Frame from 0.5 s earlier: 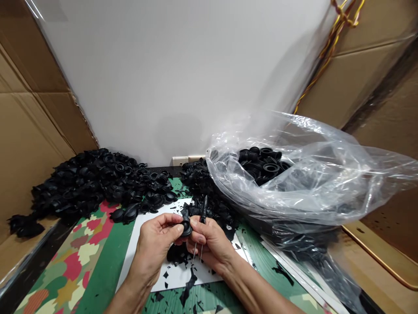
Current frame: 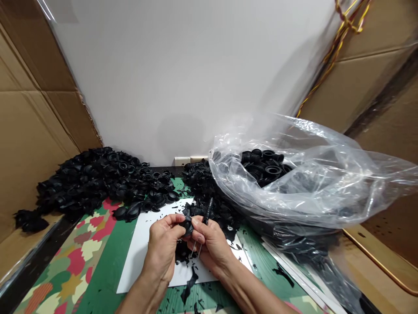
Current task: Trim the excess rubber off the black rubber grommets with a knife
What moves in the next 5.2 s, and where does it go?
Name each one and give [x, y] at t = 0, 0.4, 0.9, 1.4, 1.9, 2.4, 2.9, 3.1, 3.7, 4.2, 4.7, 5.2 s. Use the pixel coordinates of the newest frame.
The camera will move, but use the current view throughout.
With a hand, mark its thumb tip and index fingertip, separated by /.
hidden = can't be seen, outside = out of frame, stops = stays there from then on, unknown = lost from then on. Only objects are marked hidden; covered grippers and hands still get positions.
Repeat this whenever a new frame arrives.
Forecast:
black rubber grommet: [187, 228] [187, 228] [185, 230] [187, 225] [187, 222] [188, 226] [186, 227] [185, 227] [187, 227] [187, 224] [190, 223] [193, 221]
left hand: [187, 229]/[185, 220] [188, 225]/[183, 219] [188, 226]/[181, 220] [186, 222]/[183, 213] [187, 220]/[183, 218] [187, 226]/[184, 220] [187, 225]/[182, 220] [186, 227]/[182, 222] [188, 226]/[183, 220] [190, 224]/[187, 217] [193, 220]/[186, 215] [196, 222]/[189, 214]
right hand: [193, 218]/[194, 228] [193, 219]/[196, 228] [188, 220]/[188, 232] [194, 214]/[197, 229] [187, 218]/[192, 228] [190, 223]/[194, 226] [189, 223]/[195, 230] [185, 227]/[185, 231] [191, 220]/[195, 227] [191, 221]/[191, 225] [192, 217]/[197, 228] [195, 216]/[200, 225]

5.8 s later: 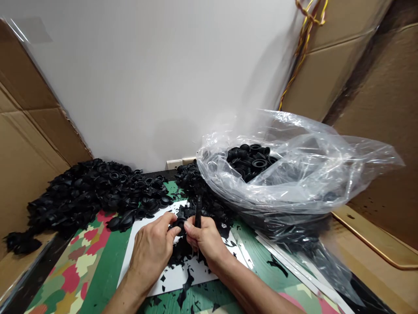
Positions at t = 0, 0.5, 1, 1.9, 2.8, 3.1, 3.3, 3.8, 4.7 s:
black-handled trimming knife: [199, 216] [197, 218] [196, 218] [200, 213] [193, 220] [212, 213] [204, 223] [201, 230] [198, 236]
black rubber grommet: [179, 226] [180, 230] [178, 229] [181, 223] [172, 228] [171, 230] [172, 231] [170, 229] [172, 234]
left hand: [174, 226]/[179, 223] [171, 228]/[178, 233] [177, 227]/[176, 227] [176, 225]/[175, 218] [174, 227]/[171, 232] [169, 225]/[170, 234] [170, 227]/[171, 235] [168, 227]/[168, 233] [169, 231]/[170, 240]
right hand: [182, 222]/[191, 229] [180, 228]/[190, 230] [180, 227]/[188, 230] [182, 218]/[191, 225] [176, 221]/[180, 233] [197, 212]/[187, 213] [185, 229]/[177, 222] [177, 233]/[175, 226] [176, 235]/[175, 237]

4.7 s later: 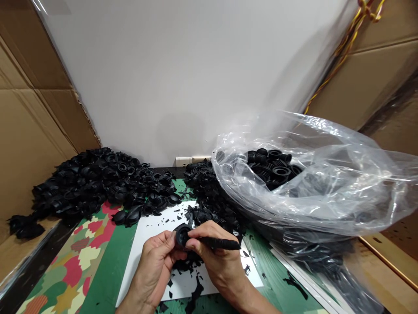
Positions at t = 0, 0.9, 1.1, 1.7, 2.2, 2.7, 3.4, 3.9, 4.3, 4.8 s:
black-handled trimming knife: [214, 242] [229, 233] [230, 236] [222, 230] [215, 226] [209, 227] [194, 227] [188, 229] [189, 216] [284, 158]
black rubber grommet: [183, 235] [115, 231] [106, 230] [154, 235] [162, 234] [163, 233] [167, 228] [163, 231] hidden hidden
left hand: [181, 232]/[180, 242] [118, 239]/[121, 223] [110, 238]/[113, 225] [155, 231]/[159, 225] [161, 233]/[164, 226] [161, 231]/[163, 226] [164, 231]/[166, 223] [163, 233]/[167, 227] unknown
right hand: [190, 238]/[188, 240] [205, 232]/[204, 231] [204, 235]/[203, 234] [202, 230]/[198, 236] [199, 228]/[200, 243] [198, 227]/[198, 243] [183, 234]/[179, 233] [181, 236]/[175, 234] [196, 223]/[188, 221] [266, 164]/[263, 162]

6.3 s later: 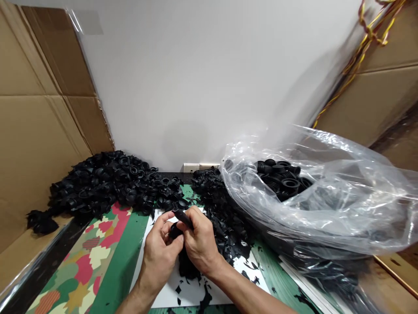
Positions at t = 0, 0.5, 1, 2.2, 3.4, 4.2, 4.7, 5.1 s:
black-handled trimming knife: [185, 220] [203, 207] [185, 219] [206, 201] [196, 207] [214, 207] [218, 211] [216, 213]
black ribbed rubber grommet: [175, 231] [175, 234] [177, 229] [160, 217] [161, 228] [166, 220] [173, 218] [175, 220]
black rubber grommet: hidden [189, 262] hidden [184, 229] [184, 229] [184, 229] [184, 229] hidden
left hand: [183, 235]/[175, 213] [183, 238]/[177, 226] [181, 232]/[172, 209] [158, 216]/[155, 204] [159, 219]/[161, 215] [162, 216]/[175, 215] [167, 213]/[183, 217] [167, 213]/[183, 218]
right hand: [184, 225]/[183, 232] [197, 209]/[194, 212] [184, 222]/[186, 232] [200, 202]/[200, 208] [187, 205]/[188, 215] [199, 205]/[194, 214] [203, 207]/[200, 221] [203, 215]/[205, 227]

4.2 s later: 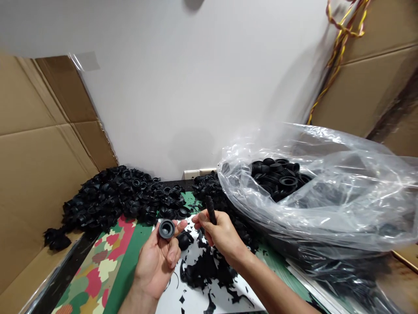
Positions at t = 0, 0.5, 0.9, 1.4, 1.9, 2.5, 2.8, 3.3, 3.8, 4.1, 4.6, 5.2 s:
black-handled trimming knife: [211, 214] [216, 217] [214, 220] [214, 220] [208, 225] [211, 224] [210, 224] [207, 226] [210, 225] [209, 223] [225, 209] [215, 222]
black ribbed rubber grommet: [167, 229] [174, 227] [176, 229] [177, 231] [183, 232] [183, 233] [185, 234] [188, 233] [186, 236] [187, 238] [184, 240] [184, 243]
left hand: [163, 226]/[174, 224] [168, 222]/[183, 226] [168, 223]/[183, 227] [168, 222]/[185, 229] [175, 222]/[187, 226] [178, 222]/[185, 233] [177, 222]/[186, 230] [197, 238]/[188, 225] [190, 235]/[183, 229] [192, 237]/[189, 231] [190, 238]/[188, 234] [191, 239]/[188, 235]
right hand: [196, 212]/[193, 222] [200, 215]/[200, 229] [201, 223]/[204, 234] [201, 223]/[204, 234] [192, 231]/[193, 234] [197, 227]/[195, 232] [196, 228]/[195, 234] [192, 234]/[193, 235] [193, 230]/[200, 237] [192, 230]/[201, 237] [216, 207]/[207, 209] [202, 225]/[201, 228]

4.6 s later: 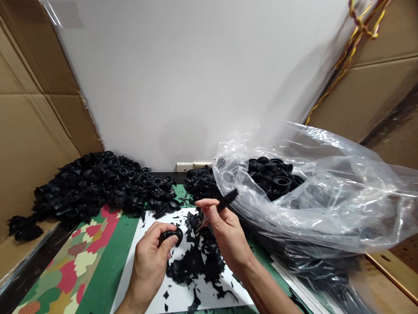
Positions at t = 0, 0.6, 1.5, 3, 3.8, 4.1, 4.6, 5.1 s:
black-handled trimming knife: [219, 207] [208, 220] [223, 208] [210, 226] [206, 222] [210, 223] [210, 214] [185, 239]
black ribbed rubber grommet: [172, 236] [171, 240] [175, 240] [172, 240] [175, 243] [180, 246] [176, 247] [174, 247]
left hand: [178, 235]/[176, 230] [179, 235]/[177, 231] [179, 238]/[179, 234] [178, 238]/[178, 230] [181, 242]/[184, 233] [186, 246]/[187, 237] [182, 244]/[185, 236] [177, 244]/[183, 246]
right hand: [210, 203]/[199, 205] [193, 223]/[191, 224] [217, 204]/[208, 211] [194, 230]/[185, 230] [195, 225]/[189, 223] [194, 225]/[192, 228] [197, 215]/[197, 225] [189, 245]/[184, 250]

